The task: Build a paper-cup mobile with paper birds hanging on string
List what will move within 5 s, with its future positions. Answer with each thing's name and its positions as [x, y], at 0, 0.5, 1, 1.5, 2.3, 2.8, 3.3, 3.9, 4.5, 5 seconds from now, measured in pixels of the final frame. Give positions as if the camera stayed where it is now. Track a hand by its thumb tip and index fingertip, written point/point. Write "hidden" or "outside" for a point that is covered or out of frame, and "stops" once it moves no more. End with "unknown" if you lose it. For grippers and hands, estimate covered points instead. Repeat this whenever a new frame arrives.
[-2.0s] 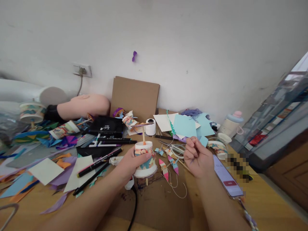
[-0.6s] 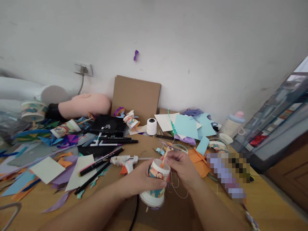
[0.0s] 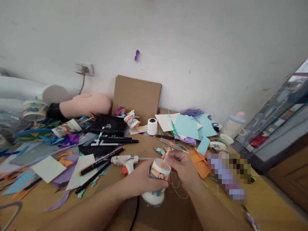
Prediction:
patterned paper cup with stick and cardboard disc: [157, 181] [142, 154] [146, 159] [148, 158] [144, 155] [139, 149] [130, 144] [143, 155] stops
left hand: [169, 185]/[165, 172] [150, 148]/[151, 149] [155, 152]/[153, 152] [160, 158]/[152, 150] [155, 152]/[148, 144] [145, 140]/[145, 140] [136, 134]/[135, 136] [149, 148]/[148, 144] [151, 152]/[148, 146] [151, 148]/[149, 146]
right hand: [164, 156]/[162, 159] [176, 167]/[185, 173] [191, 144]/[199, 155] [194, 144]/[201, 153] [213, 137]/[219, 150] [183, 143]/[194, 131] unknown

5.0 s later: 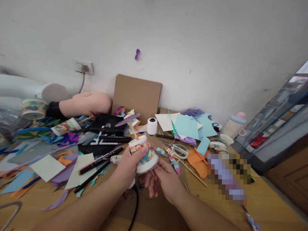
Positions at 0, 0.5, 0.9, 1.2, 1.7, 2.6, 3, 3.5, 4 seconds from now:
patterned paper cup with stick and cardboard disc: [143, 155] [145, 156] [145, 157] [146, 158] [145, 156] [150, 170] [149, 164] [136, 154] hidden
left hand: [151, 148]/[148, 146] [152, 149]/[149, 147] [153, 152]/[150, 147] [154, 154]/[150, 147] [153, 152]/[149, 146] [152, 165]/[154, 152] [151, 149]/[150, 145] [129, 144]/[130, 135] unknown
right hand: [150, 162]/[147, 169] [146, 167]/[147, 168] [148, 167]/[147, 171] [145, 169]/[146, 171] [146, 167]/[145, 174] [159, 155]/[160, 144] [188, 149]/[186, 153] [178, 188]/[175, 189] [192, 162]/[192, 166]

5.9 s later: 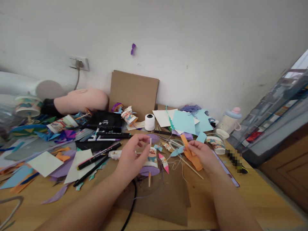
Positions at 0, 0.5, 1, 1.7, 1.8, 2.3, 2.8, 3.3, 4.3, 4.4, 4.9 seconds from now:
scissors with pale handles: [173, 143] [173, 143] [173, 143] [173, 143] [173, 143] [173, 143] [173, 143] [176, 142] [180, 145] [183, 147] [190, 147]
orange paper strip: [185, 142] [156, 152] [155, 156] [162, 156] [162, 156] [162, 160] [160, 162] [159, 149] stops
blue and pink paper bird on string: [177, 151] [177, 151] [177, 151] [177, 151] [177, 151] [177, 151] [177, 151] [177, 151] [181, 149] [179, 151] [171, 160]
left hand: [148, 145]/[149, 139] [155, 149]/[152, 154] [158, 155]/[158, 145] [158, 156]/[161, 157] [158, 156]/[161, 157] [157, 156]/[156, 162] [159, 159]/[158, 164] [154, 151]/[153, 156] stops
right hand: [186, 144]/[186, 148] [162, 159]/[163, 161] [165, 153]/[166, 161] [164, 156]/[164, 158] [164, 159]/[165, 152] [167, 153]/[164, 162] [162, 159]/[163, 167] [177, 138]/[176, 140] [182, 144]/[183, 141] [182, 145]/[183, 143] [195, 145]/[190, 142]

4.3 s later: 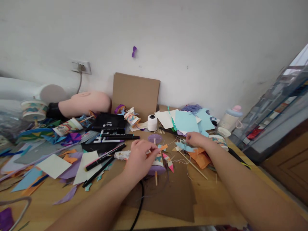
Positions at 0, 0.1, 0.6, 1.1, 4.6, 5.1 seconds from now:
scissors with pale handles: [183, 144] [186, 146] [194, 146] [194, 139] hidden hidden
orange paper strip: [163, 148] [163, 147] [164, 148] [164, 148] hidden [146, 143]
blue and pink paper bird on string: [185, 148] [183, 150] [177, 158] stops
right hand: [185, 143]/[186, 141] [185, 145]/[185, 142] [198, 144]/[193, 141] [197, 149]/[198, 145] unknown

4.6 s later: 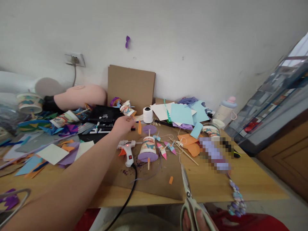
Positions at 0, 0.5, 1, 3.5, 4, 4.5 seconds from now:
small orange paper piece: [171, 180] [171, 183] [180, 195] [171, 179] [171, 179] [177, 194]

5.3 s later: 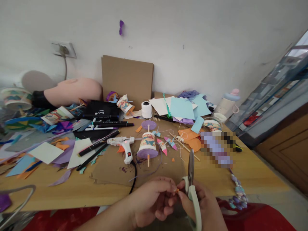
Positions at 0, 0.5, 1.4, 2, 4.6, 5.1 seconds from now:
scissors with pale handles: [191, 181] [191, 178] [191, 173] [191, 173] [184, 191] [193, 184]
small orange paper piece: [177, 191] [179, 188] [178, 187] [178, 185] [170, 171] [172, 171]
left hand: [177, 191]/[173, 194] [183, 187]/[176, 190] [176, 187]/[177, 187] [173, 187]/[179, 192] [169, 174]/[169, 178] [165, 170]/[170, 165]

